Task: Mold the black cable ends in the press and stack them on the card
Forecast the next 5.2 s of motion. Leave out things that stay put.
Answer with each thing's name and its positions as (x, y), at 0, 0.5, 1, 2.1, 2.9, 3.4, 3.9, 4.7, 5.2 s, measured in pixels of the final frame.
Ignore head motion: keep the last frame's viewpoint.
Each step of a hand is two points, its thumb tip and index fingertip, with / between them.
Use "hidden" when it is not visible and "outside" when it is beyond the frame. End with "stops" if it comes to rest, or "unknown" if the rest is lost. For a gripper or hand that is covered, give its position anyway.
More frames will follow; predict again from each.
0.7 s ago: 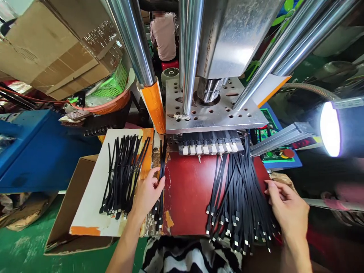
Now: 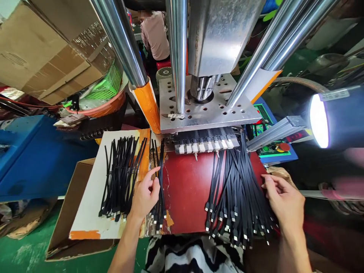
bunch of molded black cables on a runner: hidden hidden hidden (192, 128) (225, 196) (226, 261) (129, 170) (122, 174) (122, 174)
pair of flat black cables: hidden hidden hidden hidden hidden hidden hidden (181, 228) (195, 207)
left hand: (157, 178)/(160, 169) (161, 180)/(165, 173) (160, 179)/(166, 174) (159, 181)/(165, 178) (256, 259)/(252, 267) outside (118, 199)/(123, 193) (180, 218)/(186, 213) (199, 203)/(208, 205)
right hand: (264, 177)/(261, 177) (264, 177)/(260, 177) (262, 176)/(259, 177) (200, 115)/(194, 118) (284, 190)/(278, 192) outside/(234, 258) (110, 176)/(123, 176) (199, 234)/(201, 236) (210, 239)/(219, 253)

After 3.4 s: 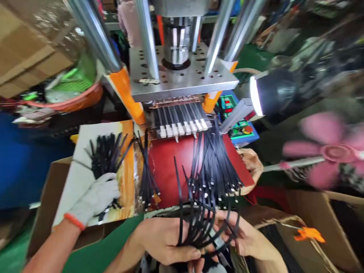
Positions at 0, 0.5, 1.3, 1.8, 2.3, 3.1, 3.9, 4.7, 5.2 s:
bunch of molded black cables on a runner: (204, 221) (106, 165) stops
pair of flat black cables: hidden hidden (164, 201) (175, 180) (184, 178) (175, 179) (163, 157) (159, 121) (160, 118)
left hand: (208, 256)/outside (102, 184)/(107, 182) (162, 190)/(169, 188) (177, 173)/(186, 177) (180, 181)/(183, 172) (177, 165)/(183, 167) (160, 121)/(162, 126) (154, 125)/(158, 118) (166, 143)/(167, 129)
right hand: (234, 242)/(209, 216) (90, 164)/(105, 164) (181, 205)/(183, 206) (189, 203)/(196, 212) (174, 186)/(175, 198) (172, 172)/(172, 183) (161, 193)/(175, 202) (153, 116)/(167, 122) (157, 116)/(168, 119)

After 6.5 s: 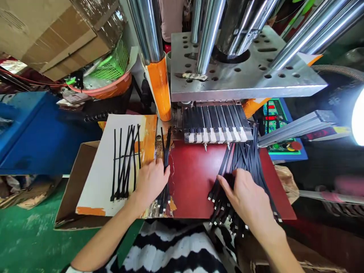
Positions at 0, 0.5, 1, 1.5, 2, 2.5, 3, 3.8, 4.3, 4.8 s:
flat black cable: hidden (172, 161) (208, 182) (215, 193) (209, 203) (210, 202) (218, 146) (202, 113) (206, 116) hidden
flat black cable: hidden hidden (223, 177) (225, 194) (214, 205) (215, 204) (224, 148) (208, 112) (211, 118) hidden
left hand: (166, 164)/(162, 168) (179, 173)/(173, 185) (217, 196)/(209, 207) (222, 220)/(212, 234) (214, 183)/(217, 188) (222, 187)/(220, 195) (191, 110)/(192, 111) (209, 147)/(210, 130) (215, 144)/(211, 124) (205, 106)/(206, 104)
right hand: (223, 173)/(230, 175) (226, 181)/(228, 185) (226, 183)/(226, 187) (222, 210)/(217, 211) (210, 198)/(207, 211) (206, 194)/(208, 207) (215, 150)/(233, 160) (205, 113)/(207, 117) (220, 126)/(208, 120) (214, 101)/(206, 99)

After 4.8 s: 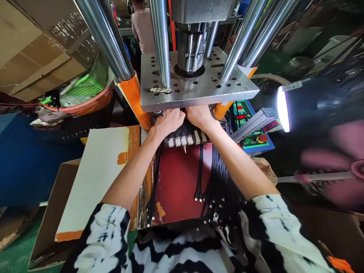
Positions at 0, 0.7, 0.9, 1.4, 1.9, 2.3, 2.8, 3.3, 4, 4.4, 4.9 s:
flat black cable: hidden (163, 169) (170, 175) (196, 183) (194, 198) (197, 199) (193, 195) (207, 144) (195, 117) (196, 117) hidden
flat black cable: (201, 173) (203, 172) (204, 174) (200, 183) (197, 199) (204, 197) (200, 195) (212, 144) (200, 116) (200, 120) hidden
left hand: (181, 113)/(182, 111) (164, 172)/(158, 181) (178, 180)/(169, 189) (203, 202)/(193, 215) (201, 180)/(204, 182) (206, 181)/(209, 184) (211, 177)/(204, 180) (188, 114)/(186, 119) (202, 147)/(202, 132) (201, 133)/(198, 120) (190, 139)/(191, 141)
right hand: (188, 108)/(182, 106) (203, 178)/(204, 183) (202, 178)/(204, 181) (193, 214)/(199, 215) (192, 200)/(197, 212) (198, 196)/(194, 197) (192, 185)/(191, 193) (203, 148)/(215, 158) (193, 118)/(198, 121) (204, 119)/(195, 117) (205, 126)/(199, 123)

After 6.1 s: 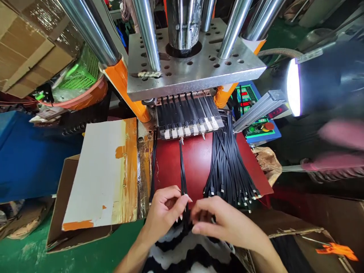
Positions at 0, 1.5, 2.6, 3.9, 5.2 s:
flat black cable: (182, 182) (194, 166) (208, 103) hidden hidden
flat black cable: (185, 182) (203, 165) (218, 98) hidden hidden
left hand: (191, 195)/(188, 211) (198, 130)/(196, 138) (213, 135)/(213, 119) unknown
right hand: (187, 222)/(190, 220) (195, 194)/(206, 204) (207, 98)/(208, 102) (243, 196)/(246, 199) (279, 179)/(275, 178)

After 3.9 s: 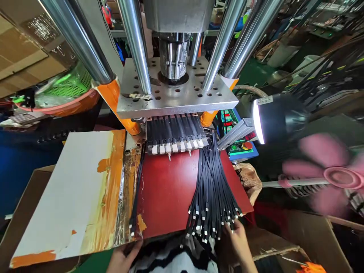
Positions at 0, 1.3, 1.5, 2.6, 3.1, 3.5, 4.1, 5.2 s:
right hand: (228, 214)/(231, 217) (258, 197)/(256, 195) (248, 187)/(245, 184) (232, 175)/(227, 182) (236, 179)/(231, 175) (237, 182)/(229, 179) (237, 182)/(228, 175) (238, 182)/(229, 171)

